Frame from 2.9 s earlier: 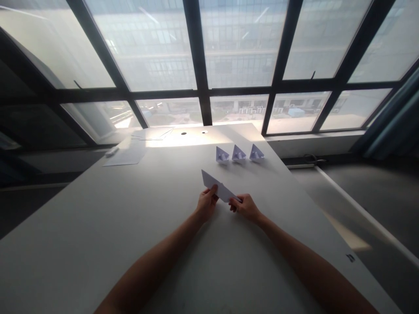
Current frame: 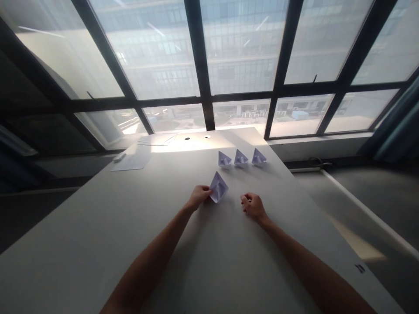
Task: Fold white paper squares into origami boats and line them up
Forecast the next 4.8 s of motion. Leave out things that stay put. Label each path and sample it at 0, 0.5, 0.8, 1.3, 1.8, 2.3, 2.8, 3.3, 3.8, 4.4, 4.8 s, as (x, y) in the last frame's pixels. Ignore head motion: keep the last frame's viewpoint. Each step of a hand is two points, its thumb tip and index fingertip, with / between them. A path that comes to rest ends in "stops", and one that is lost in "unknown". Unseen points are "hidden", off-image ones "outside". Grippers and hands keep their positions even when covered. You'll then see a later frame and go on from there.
white origami paper (boat / creased sheet): (218, 188) (210, 170) (207, 163) stops
right hand: (242, 195)/(242, 202) (241, 196)/(241, 203) (241, 195)/(241, 203) (240, 199)/(236, 192) (231, 208)/(231, 194) stops

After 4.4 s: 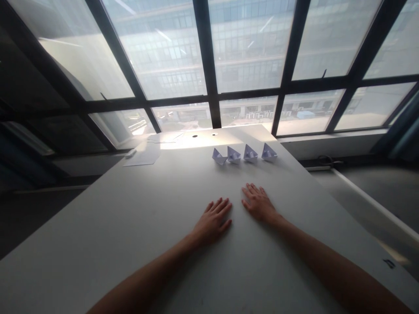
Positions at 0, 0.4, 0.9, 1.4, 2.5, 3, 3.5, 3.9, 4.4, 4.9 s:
white origami paper (boat / creased sheet): (219, 158) (219, 158) (219, 158) hidden (239, 194) (245, 201) (248, 203) (247, 199) (237, 192) (241, 194)
right hand: (244, 201)/(243, 188) (244, 201)/(243, 189) (244, 201)/(243, 189) (244, 200)/(243, 189) (248, 193)/(245, 191) (247, 193)/(245, 192) (250, 189)/(249, 194) (264, 185)/(264, 189) (247, 193)/(252, 199) (251, 194)/(255, 201)

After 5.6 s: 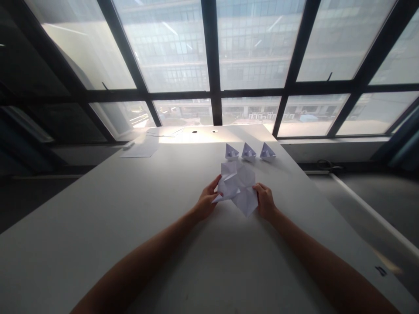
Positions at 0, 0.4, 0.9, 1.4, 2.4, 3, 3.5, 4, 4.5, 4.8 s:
white origami paper (boat / creased sheet): (237, 187) (235, 182) (233, 189) (232, 188) (234, 195) (216, 204) (225, 216) (225, 215) (228, 214) (223, 212)
left hand: (224, 194)/(223, 175) (216, 189)/(213, 170) (214, 185)/(213, 175) (217, 186)/(210, 173) (210, 184)/(213, 181) (221, 190)/(219, 180) (234, 215)/(239, 199) (217, 189)/(212, 180) (232, 207)/(228, 191) (225, 199)/(223, 186)
right hand: (253, 187)/(258, 192) (262, 180)/(262, 184) (257, 181)/(258, 185) (255, 186)/(254, 187) (262, 180)/(261, 180) (249, 188)/(251, 196) (245, 191)/(239, 187) (237, 201)/(236, 188) (239, 200)/(238, 188) (225, 225)/(226, 199)

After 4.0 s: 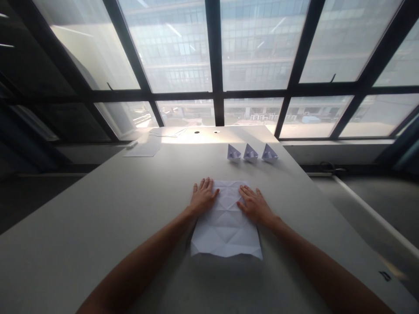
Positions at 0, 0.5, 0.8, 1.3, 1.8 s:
white origami paper (boat / creased sheet): (227, 216) (230, 215) (225, 213) (219, 208) (208, 200)
left hand: (219, 190)/(214, 180) (235, 209)/(230, 192) (228, 200)/(226, 187) (220, 197)/(220, 185) (222, 196)/(221, 184)
right hand: (239, 202)/(238, 189) (241, 201)/(240, 189) (227, 226)/(228, 200) (220, 239)/(215, 213) (240, 196)/(235, 194)

